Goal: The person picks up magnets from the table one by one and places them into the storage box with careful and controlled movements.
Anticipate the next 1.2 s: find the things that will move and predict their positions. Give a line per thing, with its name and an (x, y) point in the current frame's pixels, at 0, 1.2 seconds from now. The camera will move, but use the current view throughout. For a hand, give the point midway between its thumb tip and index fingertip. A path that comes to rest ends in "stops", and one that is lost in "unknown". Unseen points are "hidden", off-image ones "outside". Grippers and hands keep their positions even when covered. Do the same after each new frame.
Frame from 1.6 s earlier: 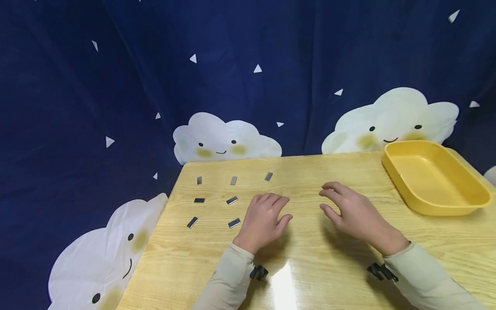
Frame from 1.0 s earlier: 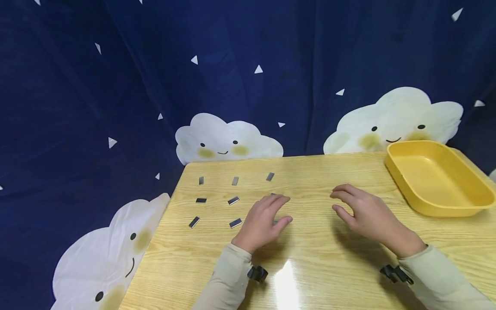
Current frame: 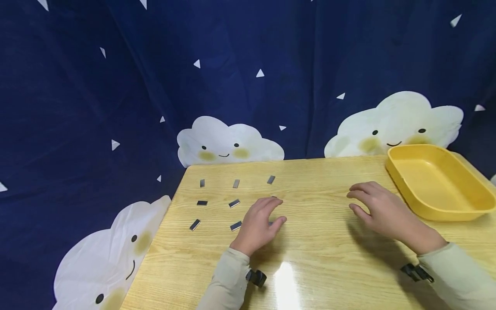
right hand: (352, 202) (385, 194)

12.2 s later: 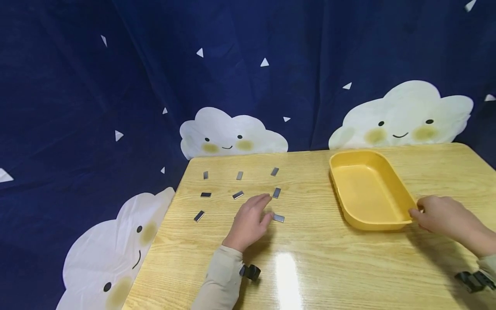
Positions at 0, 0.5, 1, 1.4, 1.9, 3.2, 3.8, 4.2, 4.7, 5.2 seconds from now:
yellow plastic storage box: (373, 190) (368, 191) (368, 191) (368, 191) (368, 190) (353, 194) (341, 194) (336, 196) (329, 197) (325, 198)

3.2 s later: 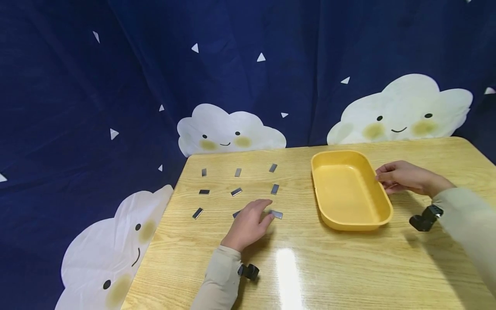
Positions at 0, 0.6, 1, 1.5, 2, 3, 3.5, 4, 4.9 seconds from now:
yellow plastic storage box: (350, 190) (339, 190) (334, 192) (327, 193) (323, 195) (319, 196) (320, 196) (315, 196) (315, 197)
right hand: (375, 178) (363, 179) (357, 180) (351, 182) (346, 184) (343, 186) stops

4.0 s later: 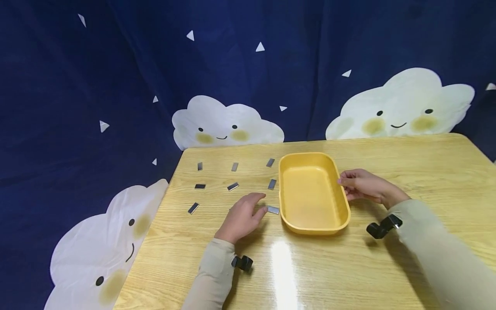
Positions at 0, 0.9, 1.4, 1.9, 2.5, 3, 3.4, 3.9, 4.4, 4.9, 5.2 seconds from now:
small rectangular gray magnet: (273, 210) (273, 210) (273, 210) hidden hidden hidden hidden hidden (267, 201) (268, 196) (269, 194)
left hand: (269, 201) (271, 202) (277, 209) (278, 210) (273, 214) (272, 219) (271, 216) (273, 208) (268, 203) (270, 196) (272, 190)

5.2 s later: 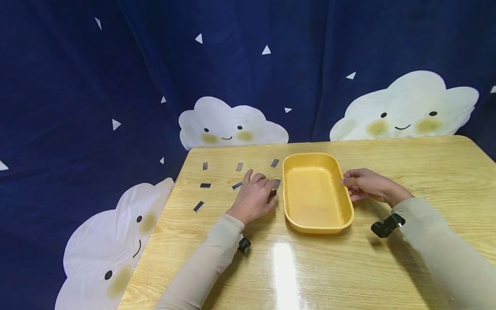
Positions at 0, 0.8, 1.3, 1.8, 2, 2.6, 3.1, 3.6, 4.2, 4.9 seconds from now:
small rectangular gray magnet: (274, 193) (277, 187) (287, 181) (295, 176) (300, 174) (307, 170) (314, 167) (319, 171) stops
left hand: (277, 189) (279, 179) (289, 171) (297, 167) (301, 165) (309, 162) (315, 163) (319, 167) (320, 170) (322, 170)

